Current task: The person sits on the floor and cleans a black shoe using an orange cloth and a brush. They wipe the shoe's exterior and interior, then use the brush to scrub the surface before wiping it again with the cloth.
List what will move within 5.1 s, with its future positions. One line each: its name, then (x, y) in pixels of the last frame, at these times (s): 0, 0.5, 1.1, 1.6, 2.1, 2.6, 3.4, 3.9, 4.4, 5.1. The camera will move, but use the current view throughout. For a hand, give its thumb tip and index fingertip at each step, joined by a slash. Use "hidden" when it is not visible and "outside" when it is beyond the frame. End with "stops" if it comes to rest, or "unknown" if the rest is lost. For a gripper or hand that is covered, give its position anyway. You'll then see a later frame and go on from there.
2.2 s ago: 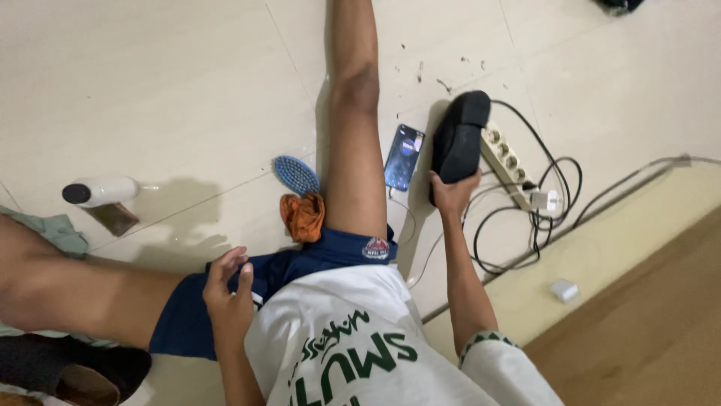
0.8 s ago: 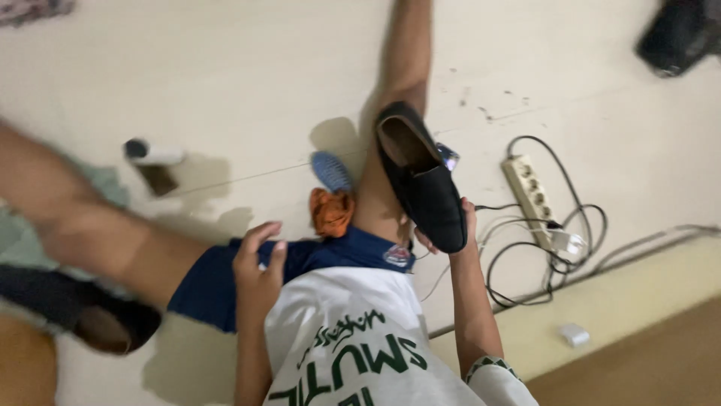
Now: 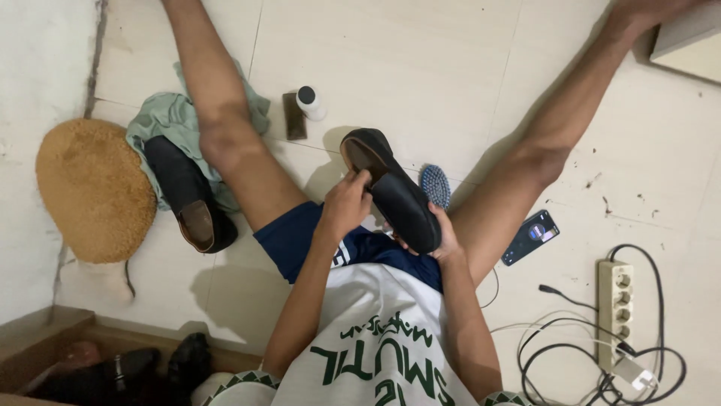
black loafer shoe: (391, 189) (377, 177) (375, 176) (375, 176) (375, 176) (376, 179) (366, 180) stops
brown wooden shoe brush: (294, 116) (294, 116) (294, 116) (299, 123) (373, 182) (402, 144) (366, 152) (371, 152) (368, 147) (363, 154)
left hand: (366, 193)/(369, 182) (350, 178)/(352, 178) (314, 141)/(287, 121) (310, 138)/(277, 120) (377, 200)/(355, 174) (364, 165)/(347, 159) (356, 170)/(347, 161) (360, 170)/(348, 161) (353, 168)/(350, 161) (353, 167)/(350, 160)
right hand: (432, 199)/(393, 215) (409, 188)/(405, 180) (415, 193)/(416, 181) (415, 198)/(416, 184) (380, 185)/(391, 164) (394, 147)/(434, 127) (361, 166)/(374, 149) (365, 169)/(375, 152) (362, 157)/(370, 134) (364, 161)/(364, 143)

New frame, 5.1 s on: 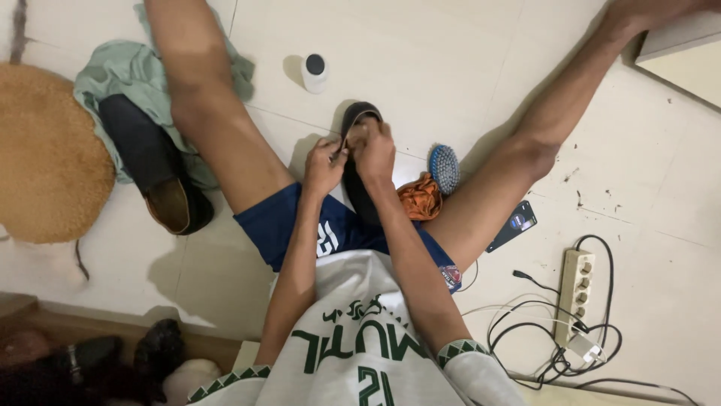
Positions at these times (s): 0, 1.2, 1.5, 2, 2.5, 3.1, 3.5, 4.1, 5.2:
black loafer shoe: (358, 164) (361, 167) (363, 164) (351, 167) (373, 163) (392, 153) stops
brown wooden shoe brush: (358, 134) hidden hidden (350, 170) (370, 167) (395, 163) (397, 177) hidden (393, 179)
left hand: (347, 148)/(344, 140) (349, 148)/(343, 139) (345, 152)/(340, 140) (341, 175)/(343, 135) (358, 168)/(333, 163) (378, 148)/(395, 168) (378, 152)/(373, 164) stops
right hand: (360, 143)/(362, 124) (368, 148)/(370, 147) (369, 150)/(370, 142) (360, 212)/(384, 171) (399, 167)/(415, 153) (399, 186)/(397, 172) (388, 192)/(397, 168) (386, 175)/(389, 170) (385, 197)/(393, 177)

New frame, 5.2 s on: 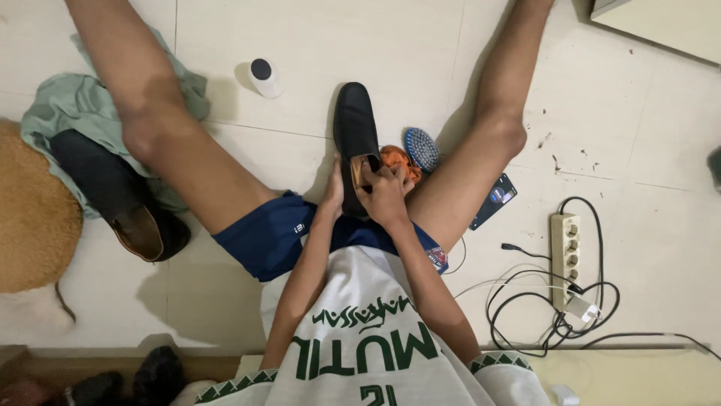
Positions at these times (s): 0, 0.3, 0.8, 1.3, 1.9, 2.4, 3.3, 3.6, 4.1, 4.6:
left hand: (337, 148)/(342, 154) (344, 151)/(352, 157) (344, 150)/(350, 163) (346, 149)/(359, 159) (329, 159)/(336, 167) (341, 150)/(353, 157) (342, 149)/(348, 160) (340, 149)/(344, 157) (336, 150)/(340, 164) (338, 141)/(336, 160)
right hand: (359, 189)/(364, 167) (350, 169)/(354, 154) (358, 196)/(366, 185) (351, 171)/(357, 165) (354, 175)/(357, 161) (360, 185)/(367, 184) (374, 158)/(378, 162) (372, 158)/(375, 159) (361, 168)/(367, 162) (351, 170)/(353, 160)

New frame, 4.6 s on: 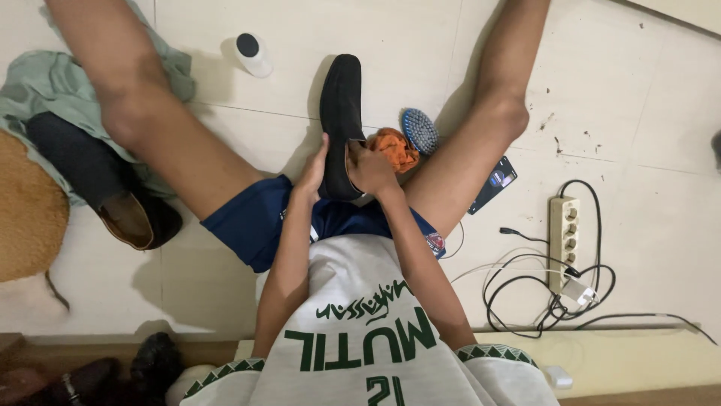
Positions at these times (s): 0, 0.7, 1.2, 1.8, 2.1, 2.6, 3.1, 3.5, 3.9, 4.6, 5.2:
black loafer shoe: (340, 126) (343, 131) (344, 131) (337, 132) (337, 133) (331, 124) (331, 117) (325, 115) (318, 110) (312, 124) (318, 116)
brown wooden shoe brush: hidden hidden (351, 158) (397, 144) (378, 113) (370, 110) stops
orange cloth: (394, 150) (394, 150) (394, 150) (394, 150) (394, 150) (391, 151) (414, 177) (422, 184) (415, 208) (416, 191) (477, 199)
left hand: (332, 125)/(331, 145) (324, 133)/(329, 147) (335, 128)/(344, 146) (328, 138)/(346, 147) (321, 140)/(340, 149) (312, 142)/(333, 147) (312, 139)/(328, 144) (306, 142)/(323, 146) (301, 138)/(318, 140) (286, 145)/(289, 142) (338, 172)/(343, 164)
right hand: (347, 156)/(348, 145) (346, 160)/(348, 143) (346, 173)/(343, 147) (406, 132)/(398, 122) (389, 107)/(383, 104) (370, 164)/(384, 137) (413, 158)/(421, 141) (426, 167)/(429, 162) (469, 183)/(436, 176) (456, 191)/(430, 169) (501, 210)/(484, 184)

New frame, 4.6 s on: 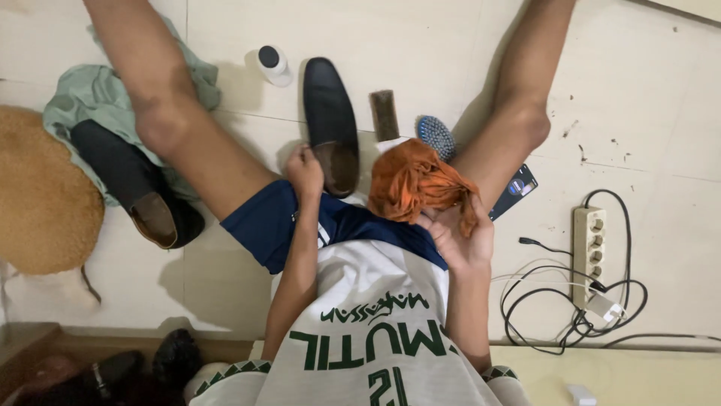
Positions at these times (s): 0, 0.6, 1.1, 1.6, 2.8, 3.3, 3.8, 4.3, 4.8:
black loafer shoe: (331, 126) (334, 116) (334, 116) (330, 127) (348, 124) (345, 149) (364, 167) (394, 198) (374, 218)
orange cloth: (416, 183) (468, 186) (423, 184) (415, 172) (379, 155) (385, 185) (417, 198) (443, 217) (439, 240)
left hand: (305, 146)/(308, 144) (352, 172)/(358, 164) (347, 216)/(370, 214) (319, 155)/(304, 134) (315, 140)/(321, 137) (311, 105)/(360, 105) (330, 127)/(370, 99) (374, 182)/(411, 119) (351, 223)/(391, 153)
right hand: (472, 194)/(446, 172) (519, 214)/(502, 187) (438, 183)/(424, 168) (389, 183)/(386, 172) (338, 158)/(341, 167) (335, 181)/(339, 183) (368, 200)/(372, 195) (370, 216)/(375, 205) (374, 221)/(379, 204)

